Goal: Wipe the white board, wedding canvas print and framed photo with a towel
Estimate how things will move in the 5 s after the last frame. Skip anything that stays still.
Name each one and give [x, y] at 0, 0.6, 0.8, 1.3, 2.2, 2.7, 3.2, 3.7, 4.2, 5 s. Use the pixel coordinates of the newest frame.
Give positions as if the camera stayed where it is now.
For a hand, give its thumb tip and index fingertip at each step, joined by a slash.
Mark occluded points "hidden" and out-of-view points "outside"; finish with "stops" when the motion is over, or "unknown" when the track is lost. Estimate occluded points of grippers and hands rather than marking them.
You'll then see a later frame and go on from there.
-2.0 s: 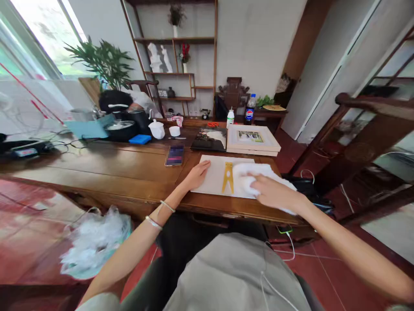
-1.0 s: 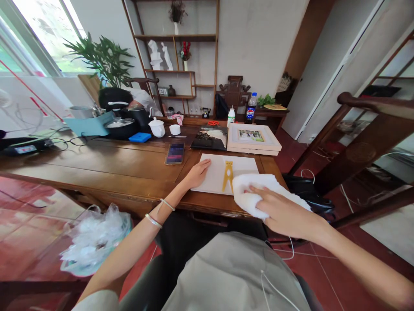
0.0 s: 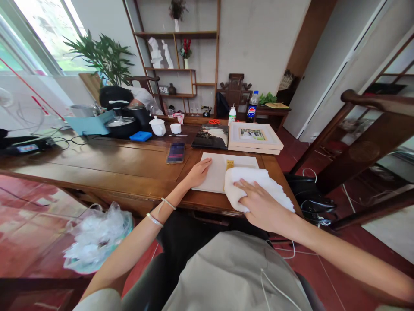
white towel: [254, 186] [244, 168] [245, 179] [230, 163] [241, 178] [228, 158] [243, 167] [263, 179] [256, 159] [258, 163]
right hand: [250, 210]/[238, 206] [232, 182]/[228, 182] [233, 198]/[230, 198] [217, 175]/[215, 173] [226, 196]/[224, 194] [222, 153]/[220, 154] unknown

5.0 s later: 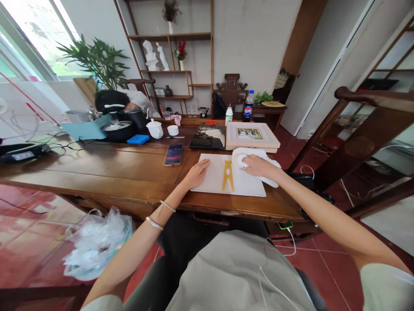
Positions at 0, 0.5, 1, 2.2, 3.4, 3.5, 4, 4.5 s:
white towel: [255, 162] [260, 187] [253, 160] [256, 187] [236, 162] [234, 161] [229, 178] [237, 177]
right hand: [248, 168]/[245, 168] [265, 206]/[254, 206] [240, 166]/[242, 166] [239, 200]/[244, 202] [214, 170]/[221, 172] [210, 168]/[217, 169] [211, 187]/[216, 186] [218, 193]/[221, 193]

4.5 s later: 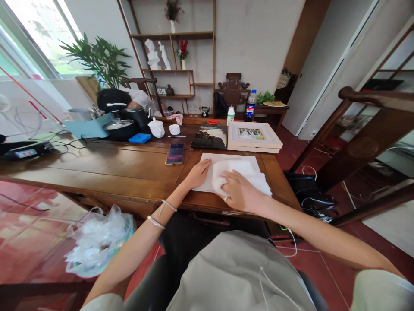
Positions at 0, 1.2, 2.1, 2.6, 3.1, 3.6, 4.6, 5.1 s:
white towel: [239, 177] [253, 159] [257, 161] [261, 187] [255, 172] [252, 166] [248, 161] [242, 172]
right hand: [220, 193]/[223, 193] [235, 158]/[240, 160] [241, 164]/[247, 167] [248, 191]/[256, 195] [239, 174]/[247, 181] [237, 170]/[242, 174] [235, 165]/[238, 166] [230, 186]/[227, 182]

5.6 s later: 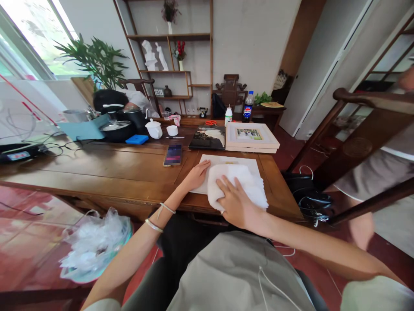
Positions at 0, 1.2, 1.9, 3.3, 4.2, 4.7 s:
white towel: [237, 185] [237, 174] [217, 157] [258, 183] [259, 183] [246, 162]
right hand: [221, 205]/[218, 199] [219, 187]/[218, 184] [202, 153]/[207, 152] [251, 194]/[253, 198] [247, 191]/[251, 194] [230, 162]/[231, 165]

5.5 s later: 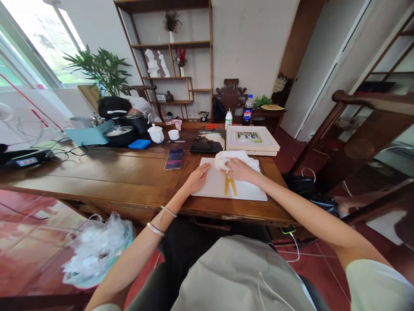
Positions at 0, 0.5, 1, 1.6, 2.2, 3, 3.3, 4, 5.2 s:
white towel: [237, 164] [235, 184] [228, 165] [234, 167] [230, 162] [260, 175] [256, 166] [254, 165] [256, 173]
right hand: [227, 170]/[225, 170] [220, 204]/[218, 199] [214, 176]/[213, 174] [217, 171]/[220, 171] [216, 158]/[220, 158] [248, 178]/[256, 177] [242, 171]/[248, 174] [239, 166]/[247, 169] [242, 173]/[251, 177]

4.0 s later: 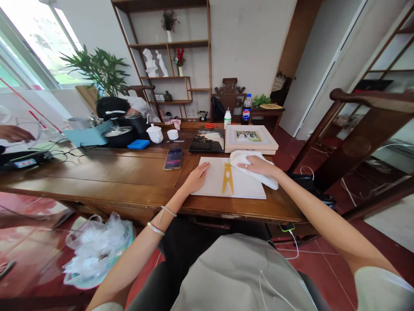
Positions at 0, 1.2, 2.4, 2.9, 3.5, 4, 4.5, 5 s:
white towel: [252, 164] [255, 172] [241, 184] [240, 178] [227, 165] [233, 173] [216, 160] [257, 176]
right hand: [238, 165]/[246, 168] [241, 172]/[250, 176] [225, 194]/[235, 194] [227, 187]/[230, 189] [215, 177]/[213, 176] [218, 182]/[219, 179] [207, 158]/[209, 156] [246, 180]/[250, 180]

